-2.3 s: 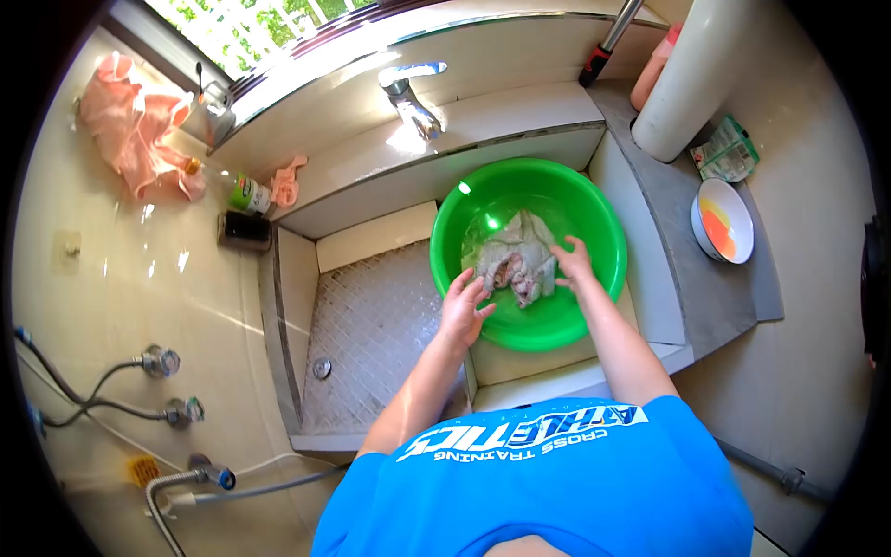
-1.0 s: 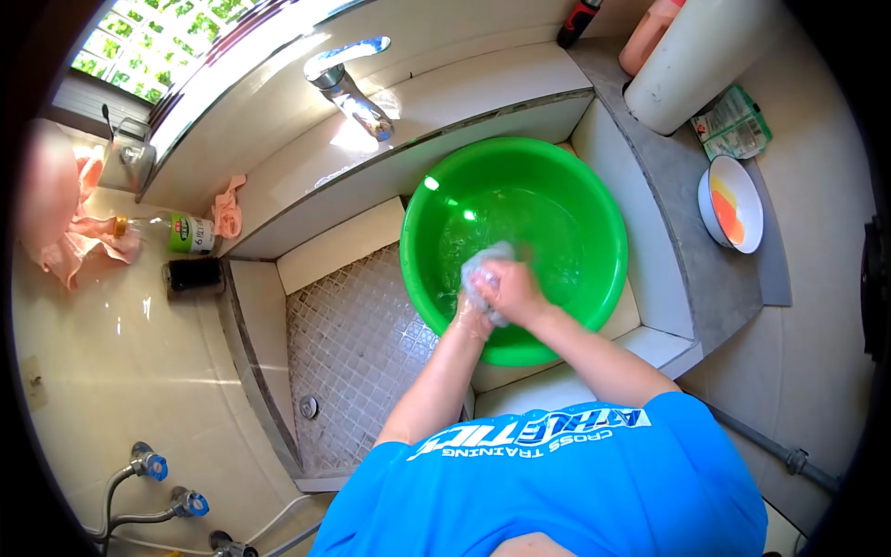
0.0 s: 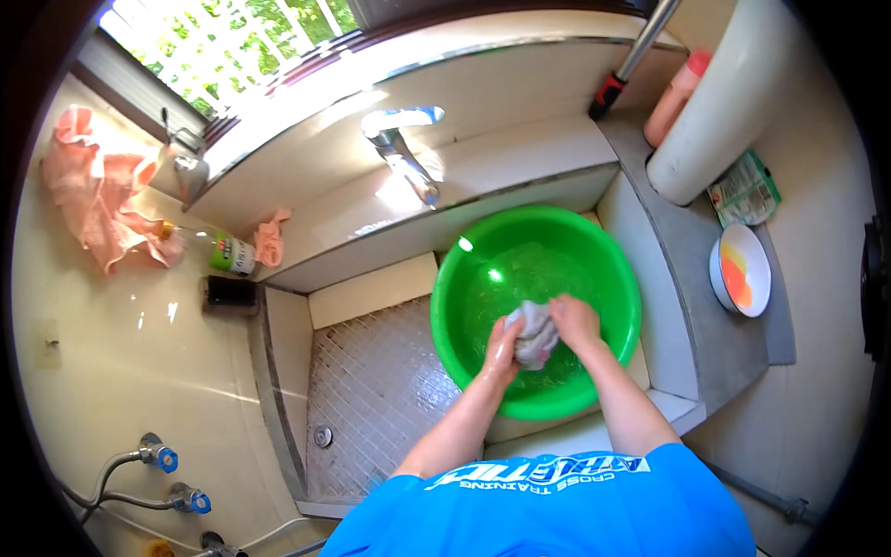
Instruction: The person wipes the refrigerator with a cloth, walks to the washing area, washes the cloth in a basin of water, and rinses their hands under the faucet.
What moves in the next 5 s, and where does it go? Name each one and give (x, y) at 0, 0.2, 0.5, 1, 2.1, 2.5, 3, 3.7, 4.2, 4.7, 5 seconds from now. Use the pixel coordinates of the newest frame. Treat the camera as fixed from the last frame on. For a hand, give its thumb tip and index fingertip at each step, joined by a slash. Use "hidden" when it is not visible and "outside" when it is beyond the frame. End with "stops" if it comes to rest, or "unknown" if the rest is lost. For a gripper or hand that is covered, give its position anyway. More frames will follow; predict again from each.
white cloth with green trim: (532, 329) (532, 316) (496, 341) (512, 325) (531, 324) (500, 336) (536, 325) (518, 344) (517, 321) (517, 341) (546, 320)
brownish-grey rag: (533, 355) (537, 340) (533, 347) (525, 360) (533, 340) (533, 342) (533, 344) hidden hidden hidden (524, 327)
left hand: (517, 316)/(524, 313) (510, 319)/(505, 316) (472, 316)/(503, 312) (504, 313)/(526, 313) (492, 318)/(493, 316) (477, 321)/(497, 326) (504, 315)/(511, 312) (512, 319)/(524, 321) (495, 318)/(498, 321) (508, 312)/(525, 312) (503, 311)/(497, 307)
right hand: (552, 302)/(560, 310) (561, 316)/(572, 300) (486, 367)/(488, 363) (521, 309)/(531, 307) (559, 304)/(565, 300) (481, 359)/(483, 349) (556, 306)/(565, 299) (501, 331)/(511, 325) (530, 328)/(535, 312) (509, 309)/(519, 309) (565, 300)/(574, 290)

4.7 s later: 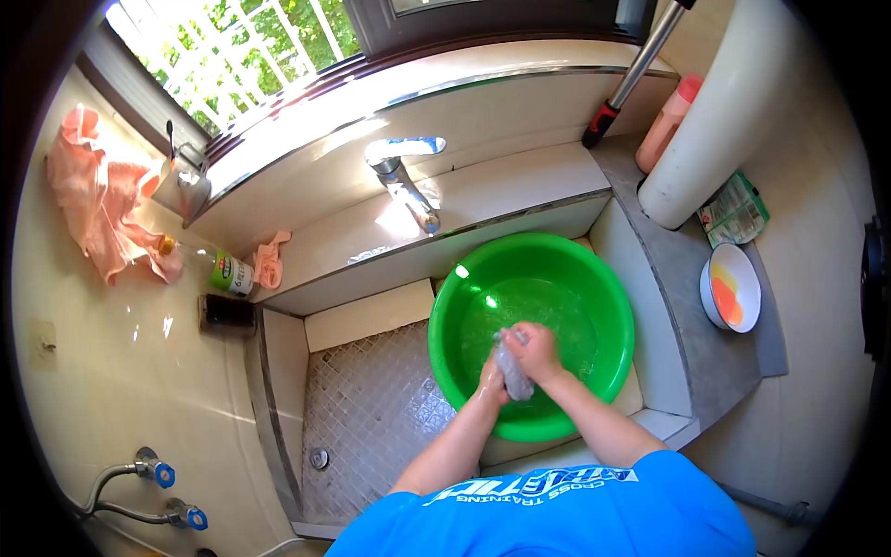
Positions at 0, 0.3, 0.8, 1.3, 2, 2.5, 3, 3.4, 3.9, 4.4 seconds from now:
white cloth with green trim: (512, 365) (540, 344) (508, 358) (540, 343) (527, 365) (508, 350) (526, 357) (517, 351) (519, 375) (517, 345)
brownish-grey rag: hidden (519, 352) (523, 357) (527, 362) (519, 370) (514, 375) (513, 372) (512, 369) hidden hidden
left hand: (503, 337)/(520, 337) (499, 336)/(492, 332) (499, 340)/(523, 341) (499, 339)/(497, 341) (516, 339)/(533, 341) (487, 340)/(500, 344) (516, 343)/(526, 342) (492, 337)/(486, 336) (507, 337)/(523, 341) (498, 340)/(499, 339)
right hand: (505, 334)/(514, 334) (559, 324)/(568, 315) (484, 372)/(489, 367) (562, 323)/(570, 309) (532, 326)/(535, 324) (503, 359)/(506, 344) (525, 328)/(535, 320) (526, 358)/(529, 337) (507, 335)/(514, 340) (536, 338)/(545, 322)

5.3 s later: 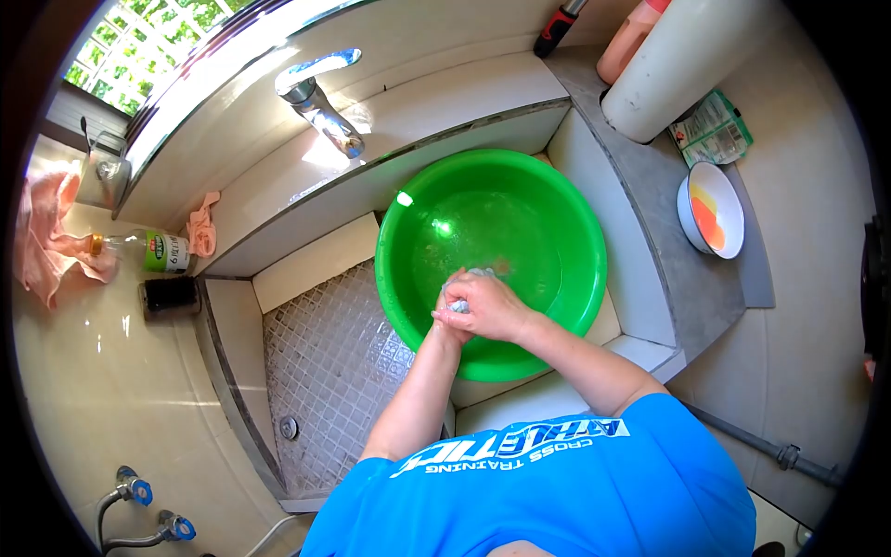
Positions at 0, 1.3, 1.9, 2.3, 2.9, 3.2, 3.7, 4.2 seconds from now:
white cloth with green trim: (464, 298) (460, 285) (478, 283) (461, 292) (491, 278) (497, 261) (491, 267) (479, 266)
left hand: (449, 271)/(466, 272) (434, 272)/(457, 273) (459, 268)/(459, 265) (436, 271)/(446, 269) (476, 265)/(489, 269) (477, 276)/(462, 272) (466, 270)/(464, 264) (450, 244)/(442, 235)
right hand: (441, 319)/(454, 308) (460, 284)/(461, 281) (502, 278)/(511, 279) (454, 311)/(466, 305) (501, 246)/(506, 258) (507, 229)/(507, 236) (498, 274)/(492, 257) (512, 256)/(510, 244)

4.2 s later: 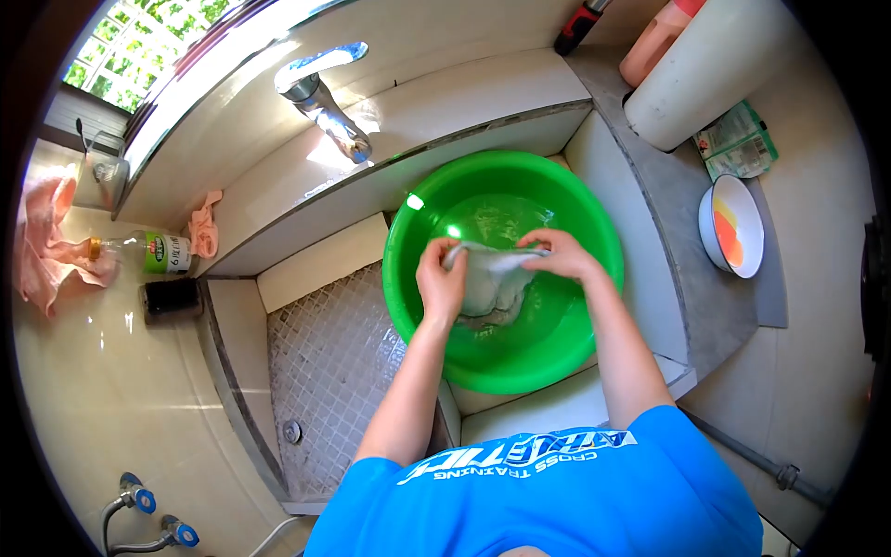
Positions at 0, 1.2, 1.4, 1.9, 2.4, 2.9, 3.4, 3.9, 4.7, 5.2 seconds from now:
white cloth with green trim: (491, 274) (501, 306) (487, 314) (507, 325) (520, 325) (502, 336) (491, 338) (471, 342) (507, 327) (510, 329)
left hand: (462, 251)/(453, 242) (517, 329)/(505, 309) (464, 312)/(466, 308) (492, 303)/(509, 301) (504, 307)/(526, 305) (495, 307)/(511, 310) (488, 307)/(502, 301) (463, 320)/(471, 310) (488, 299)/(507, 297) (498, 300)/(517, 300)
right hand: (526, 265)/(525, 251) (499, 329)/(509, 304) (483, 342)/(496, 320) (508, 293)/(514, 271) (511, 282)/(516, 278) (486, 300)/(490, 297) (467, 327)/(472, 318) (447, 375)/(452, 363) (495, 283)/(503, 280) (495, 284)/(501, 285)

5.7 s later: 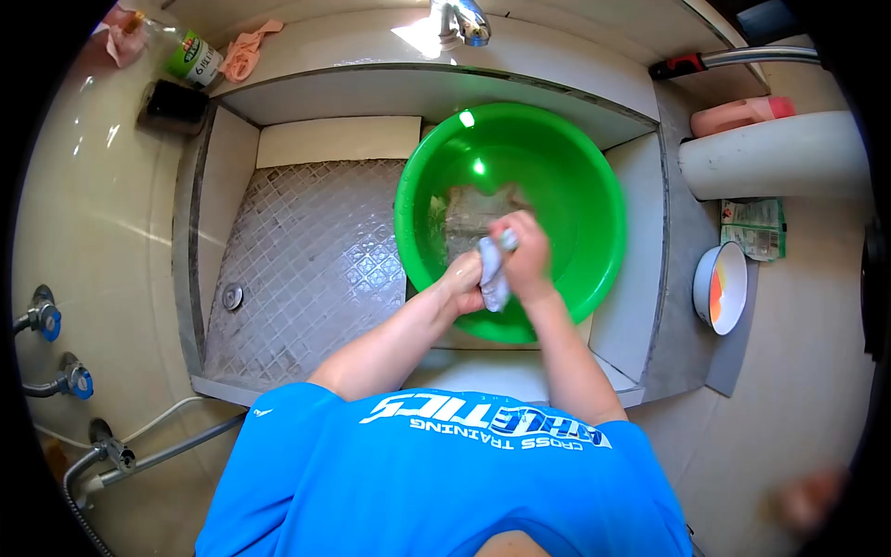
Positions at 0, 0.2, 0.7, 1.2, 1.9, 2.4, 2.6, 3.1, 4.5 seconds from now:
white cloth with green trim: (493, 270) (504, 259) (508, 270) (498, 267) (496, 253) (498, 275) (502, 266) (507, 278) (475, 253)
left hand: (493, 239)/(512, 243) (487, 226)/(502, 232) (500, 238)/(518, 246) (490, 228)/(505, 232) (475, 218)/(486, 211) (506, 243)/(519, 247) (498, 234)/(514, 233) (513, 252)/(527, 259) (464, 227)/(480, 230)
right hand: (489, 233)/(497, 232) (518, 227)/(524, 226) (517, 224)/(522, 224) (488, 236)/(498, 233) (518, 239)/(517, 241) (500, 231)/(509, 233) (517, 223)/(527, 211) (516, 222)/(520, 222) (466, 265)/(479, 260)

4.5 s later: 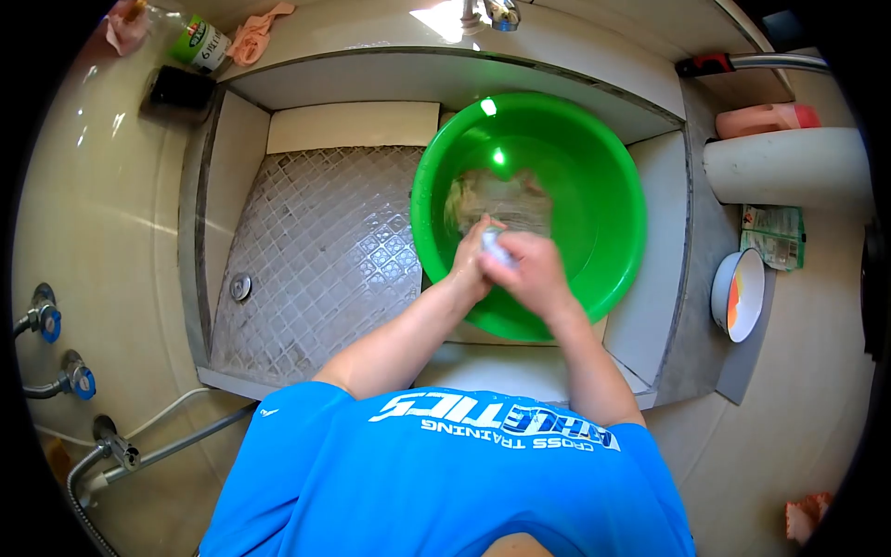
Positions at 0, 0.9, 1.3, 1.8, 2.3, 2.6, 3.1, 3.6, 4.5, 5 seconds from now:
white cloth with green trim: (494, 248) (526, 248) (498, 242) (518, 249) (516, 244) (486, 264) (513, 244) (489, 258) (492, 254) (529, 246)
brownish-grey rag: (501, 203) (501, 203) (501, 203) (501, 203) (502, 210) (508, 211) (519, 214) hidden hidden (514, 214)
left hand: (483, 220)/(499, 223) (524, 233)/(520, 222) (478, 217)/(493, 227) (499, 222)/(505, 223) (490, 221)/(467, 215) (486, 224)/(493, 217) (496, 225)/(475, 215) (487, 216)/(508, 216) (488, 225)/(498, 221) (494, 229)/(479, 218)
right hand: (486, 261)/(499, 256) (545, 224)/(552, 233) (486, 247)/(493, 240) (538, 225)/(545, 219) (534, 245)/(551, 235) (467, 264)/(478, 260) (549, 228)/(562, 221) (477, 242)/(487, 242) (475, 257)/(488, 251) (570, 223)/(585, 212)

